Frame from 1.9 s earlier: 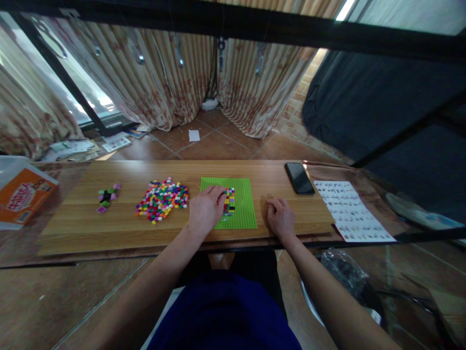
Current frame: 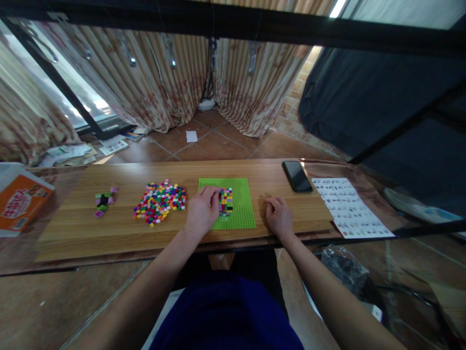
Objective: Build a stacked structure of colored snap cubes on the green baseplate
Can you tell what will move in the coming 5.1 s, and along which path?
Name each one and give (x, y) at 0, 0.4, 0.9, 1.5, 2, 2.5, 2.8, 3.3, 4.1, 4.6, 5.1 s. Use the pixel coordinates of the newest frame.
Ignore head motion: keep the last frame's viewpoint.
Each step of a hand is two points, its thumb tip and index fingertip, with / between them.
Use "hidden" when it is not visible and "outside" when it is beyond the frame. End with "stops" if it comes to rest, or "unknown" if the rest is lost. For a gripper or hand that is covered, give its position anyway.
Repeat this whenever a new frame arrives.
red snap cube: (220, 193) (207, 200) (191, 207) stops
left hand: (217, 194)/(223, 193) (223, 193)/(226, 194) (187, 208)/(191, 205) (181, 209)/(185, 208) (201, 202)/(206, 203) (215, 197)/(217, 186) (216, 198)/(220, 181) (217, 196)/(220, 182) (217, 197)/(219, 183) (216, 201)/(221, 196) (214, 202)/(221, 196)

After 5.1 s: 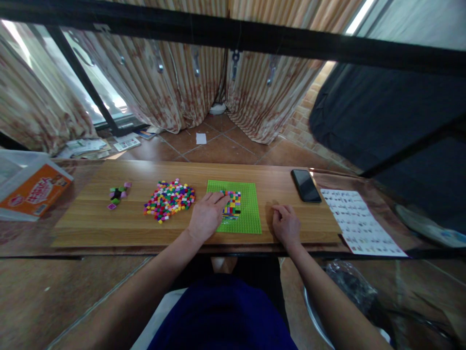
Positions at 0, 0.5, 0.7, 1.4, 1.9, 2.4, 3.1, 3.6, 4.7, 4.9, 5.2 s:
left hand: (223, 204)/(230, 199) (226, 203)/(232, 199) (225, 203)/(232, 200) (230, 198)/(233, 192) (229, 199)/(235, 195) (231, 198)/(235, 192) (199, 213)/(202, 209) (200, 214)/(204, 211) stops
right hand: (276, 211)/(271, 209) (276, 211)/(271, 209) (276, 211)/(271, 209) (235, 196)/(231, 195) (232, 195)/(229, 200) (245, 195)/(243, 195) (240, 201)/(240, 203) (239, 200)/(238, 204) (237, 198)/(238, 192) (236, 198)/(236, 192) (233, 198)/(232, 190)

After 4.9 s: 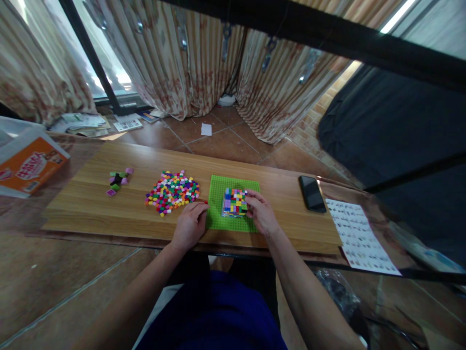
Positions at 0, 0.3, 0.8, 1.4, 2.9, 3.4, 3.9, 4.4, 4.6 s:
dark blue snap cube: hidden hidden hidden hidden hidden (229, 240) (231, 248) (227, 208) (226, 194)
left hand: (206, 212)/(211, 210) (206, 212)/(211, 210) (206, 211)/(211, 210) (205, 212)/(211, 211) (166, 211)/(167, 210) (226, 243)/(232, 243) (234, 256)/(231, 251) (220, 217)/(217, 214) (225, 198)/(228, 199)
right hand: (245, 199)/(245, 193) (242, 199)/(240, 191) (243, 199)/(241, 192) (244, 200)/(241, 193) (277, 219)/(274, 217) (241, 249)/(238, 236) (231, 252)/(227, 257) (272, 223)/(269, 222) (274, 215)/(269, 212)

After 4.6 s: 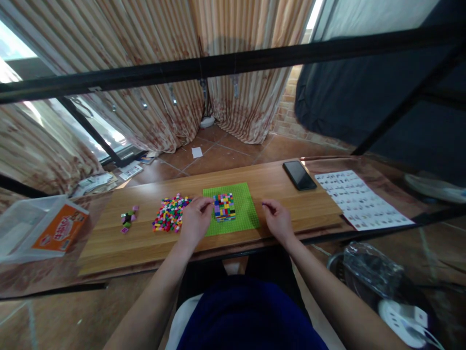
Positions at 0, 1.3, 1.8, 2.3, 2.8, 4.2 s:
dark blue snap cube: (213, 201) hidden hidden hidden (233, 225) (217, 201)
left hand: (213, 204)/(216, 204) (220, 202)/(222, 195) (219, 204)/(223, 197) (218, 204)/(222, 196) (231, 231)/(232, 226) (217, 202)/(219, 201)
right hand: (263, 206)/(260, 205) (265, 206)/(261, 205) (265, 206)/(260, 205) (265, 206)/(261, 204) (234, 229)/(235, 226) (267, 204)/(264, 203)

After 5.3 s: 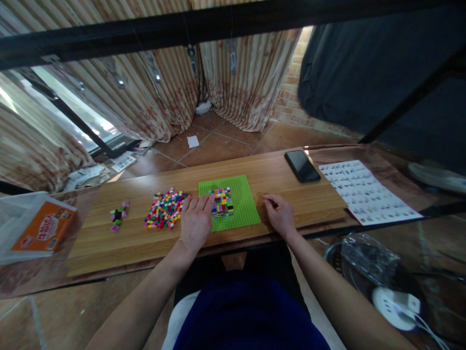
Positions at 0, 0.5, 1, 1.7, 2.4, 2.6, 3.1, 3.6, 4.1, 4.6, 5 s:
left hand: (207, 209)/(215, 196) (203, 211)/(213, 196) (166, 229)/(167, 225) (175, 220)/(178, 220) (204, 199)/(208, 197) (208, 197)/(211, 194) (212, 194)/(211, 193) (211, 192)/(211, 195) (213, 194)/(210, 196) (210, 194)/(210, 197) (211, 197)/(215, 196)

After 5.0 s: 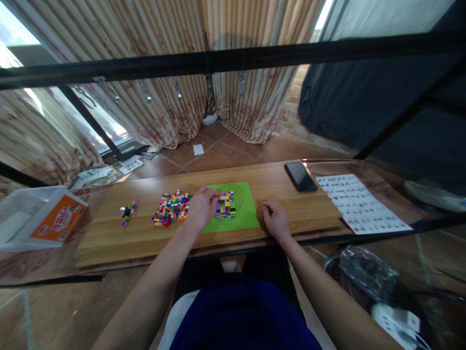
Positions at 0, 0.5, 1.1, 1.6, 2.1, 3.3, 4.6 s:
left hand: (216, 199)/(219, 198) (216, 198)/(216, 198) (219, 200)/(220, 198) (218, 204)/(214, 187) (221, 205)/(226, 191) (216, 214)/(215, 205) (214, 214)/(215, 206)
right hand: (265, 207)/(261, 206) (265, 207)/(260, 206) (265, 207)/(260, 206) (233, 197)/(228, 196) (219, 197)/(217, 201) (233, 199)/(230, 200) (237, 203)/(230, 203)

